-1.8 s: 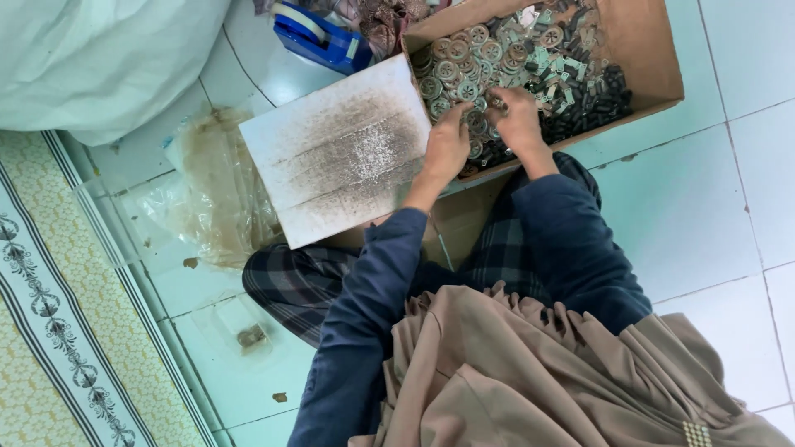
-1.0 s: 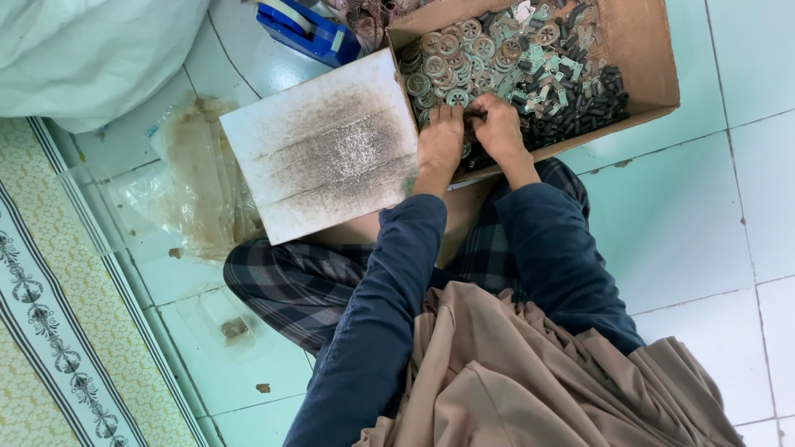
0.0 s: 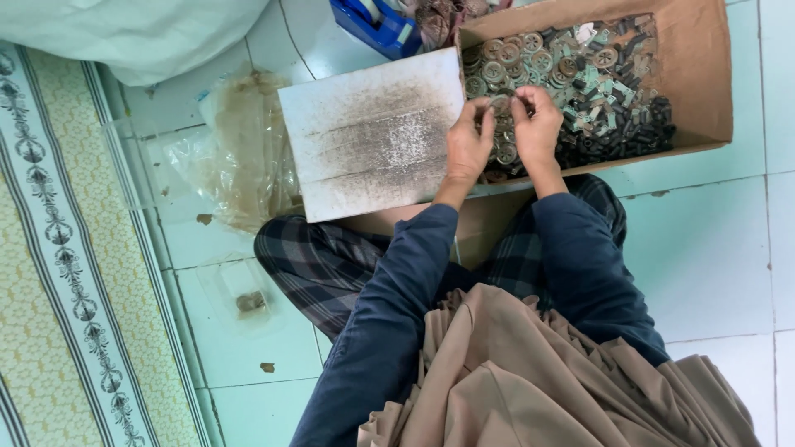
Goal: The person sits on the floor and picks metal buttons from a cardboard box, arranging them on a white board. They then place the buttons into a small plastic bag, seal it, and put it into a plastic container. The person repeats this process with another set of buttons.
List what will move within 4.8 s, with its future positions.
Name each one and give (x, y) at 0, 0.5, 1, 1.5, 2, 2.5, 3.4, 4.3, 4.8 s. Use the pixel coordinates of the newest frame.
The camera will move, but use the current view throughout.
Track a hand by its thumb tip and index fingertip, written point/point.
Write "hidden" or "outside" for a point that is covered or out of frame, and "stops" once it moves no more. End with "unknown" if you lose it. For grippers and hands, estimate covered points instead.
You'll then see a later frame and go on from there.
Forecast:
round metal button: (486, 110) (369, 100) (364, 98) (363, 89) stops
round metal button: (502, 104) (389, 91) (387, 95) (385, 84) stops
round metal button: hidden hidden hidden hidden hidden (516, 80) (372, 112) stops
round metal button: hidden hidden hidden hidden hidden (533, 77) (393, 107) (387, 107) (387, 107)
left hand: (491, 111)/(487, 101) (359, 103)/(355, 97) (368, 92)/(358, 78) (508, 101)/(518, 71) (502, 96)/(512, 74) (521, 76)/(525, 65) (361, 114)/(357, 110) (447, 78)/(444, 70) (499, 94)/(496, 77)
right hand: (516, 97)/(518, 92) (391, 90)/(390, 81) (394, 88)/(392, 75) (535, 81)/(539, 70) (522, 82)/(527, 70) (535, 78)/(536, 72) (398, 104)/(396, 99) (464, 74)/(466, 67) (516, 84)/(524, 68)

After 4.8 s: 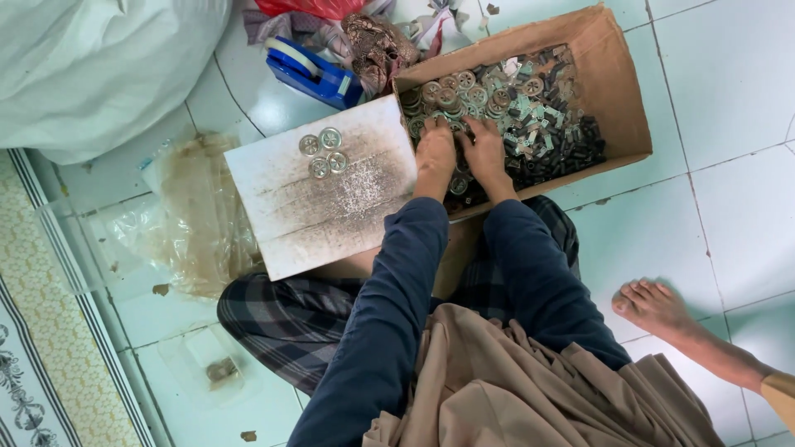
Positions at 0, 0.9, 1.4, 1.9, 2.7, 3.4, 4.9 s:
round metal button: hidden (455, 126) (332, 193) (327, 187) (332, 191) stops
round metal button: hidden (479, 124) (368, 178) (349, 182) stops
left hand: (446, 136)/(441, 121) (454, 125)/(457, 112) (327, 203)/(323, 191) (323, 195)/(317, 185) (456, 151)/(460, 137) (452, 136)/(446, 121) (333, 219)/(322, 207)
right hand: (460, 129)/(464, 114) (484, 123)/(487, 120) (374, 177)/(374, 170) (347, 181)/(351, 174) (471, 140)/(472, 137) (459, 148)/(467, 141) (356, 205)/(359, 195)

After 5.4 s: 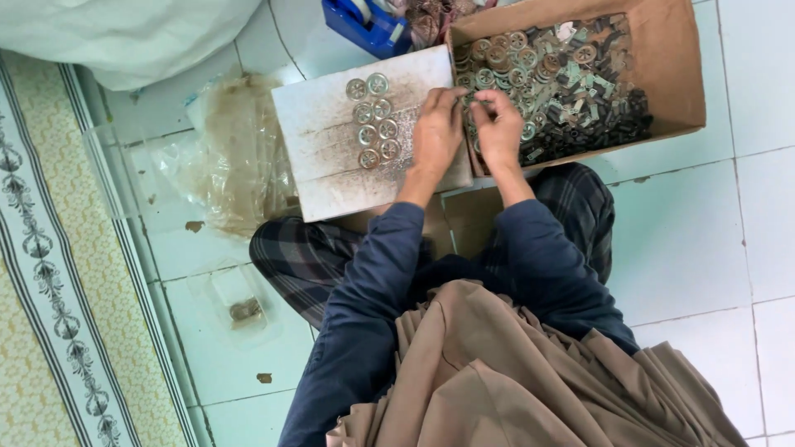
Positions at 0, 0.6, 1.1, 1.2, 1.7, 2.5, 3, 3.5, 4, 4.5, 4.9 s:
round metal button: hidden hidden (491, 103) (467, 112) (371, 173) (368, 178) stops
round copper-toned metal button: hidden hidden (507, 104) (499, 103) (392, 168) stops
small clear plastic bag: hidden hidden hidden hidden hidden hidden hidden (228, 212) (235, 217) (307, 194) (302, 185)
left hand: (460, 104)/(468, 91) (482, 110)/(480, 111) (496, 102)/(496, 96) (470, 113)/(466, 106) (368, 172)/(364, 165) (287, 196)/(286, 186) (249, 212)/(230, 206) (231, 217)/(227, 217) (163, 240)/(158, 238) (352, 223)/(316, 205) (338, 218)/(319, 197)
right hand: (475, 102)/(477, 94) (497, 113)/(505, 99) (514, 101)/(516, 97) (508, 104)/(511, 100) (396, 166)/(397, 159) (314, 184)/(305, 179) (259, 220)/(249, 214) (262, 208)/(237, 185) (316, 202)/(314, 193) (324, 181)/(326, 156) (331, 182)/(333, 153)

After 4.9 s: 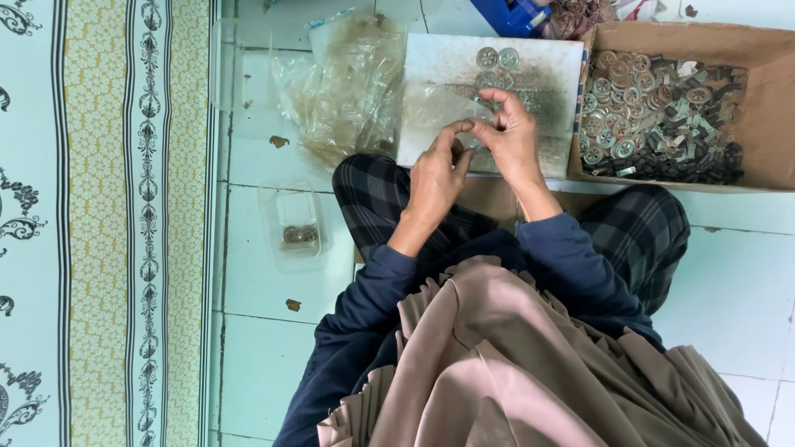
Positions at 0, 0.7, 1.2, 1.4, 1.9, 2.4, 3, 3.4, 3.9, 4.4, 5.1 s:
round metal button: (477, 124) (477, 124) (477, 124) (477, 124) (477, 124) (477, 124) (477, 124) (477, 124) (478, 129) (495, 83) hidden
round metal button: (470, 144) (470, 144) (475, 144) (504, 128) (508, 84) hidden hidden hidden hidden hidden hidden
round copper-toned metal button: (496, 143) (496, 143) (496, 143) (496, 143) (496, 143) (498, 145) (503, 98) hidden hidden hidden hidden
small clear plastic bag: (447, 114) (449, 104) (451, 104) (458, 104) (474, 93) (464, 113) (480, 107) (480, 84) (476, 86) (471, 94) (472, 101)
left hand: (471, 154)/(466, 127) (437, 124)/(434, 123) (431, 124)/(435, 91) (432, 118)/(441, 95) (444, 103)/(458, 76) (432, 118)/(455, 112) (445, 111)/(468, 85) (436, 94)/(465, 57) (435, 100)/(459, 62) (439, 100)/(459, 73) (438, 114)/(457, 82)
right hand: (469, 121)/(484, 94) (476, 123)/(484, 97) (476, 150)/(485, 140) (497, 126)/(506, 120) (514, 87)/(517, 84) (494, 154)/(511, 143) (517, 100)/(525, 98) (501, 107)/(502, 97) (487, 132)/(488, 121) (501, 83)/(500, 78) (505, 136)/(514, 127)

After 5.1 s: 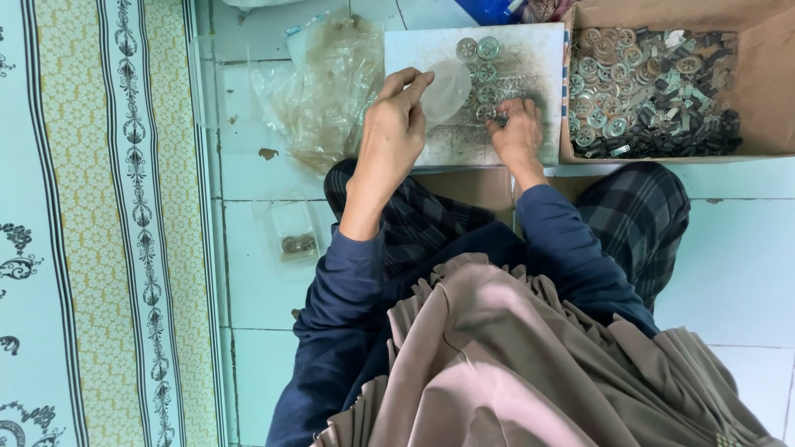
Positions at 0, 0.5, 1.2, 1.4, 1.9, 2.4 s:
round metal button: hidden hidden hidden hidden (465, 96) (497, 60)
round metal button: (486, 113) (496, 112) (497, 68) (437, 90) hidden hidden
right hand: (490, 123)/(498, 113) (500, 108)/(504, 105) (503, 71)/(519, 63) (476, 64)/(480, 57) (463, 104)/(474, 85) (503, 63)/(508, 59)

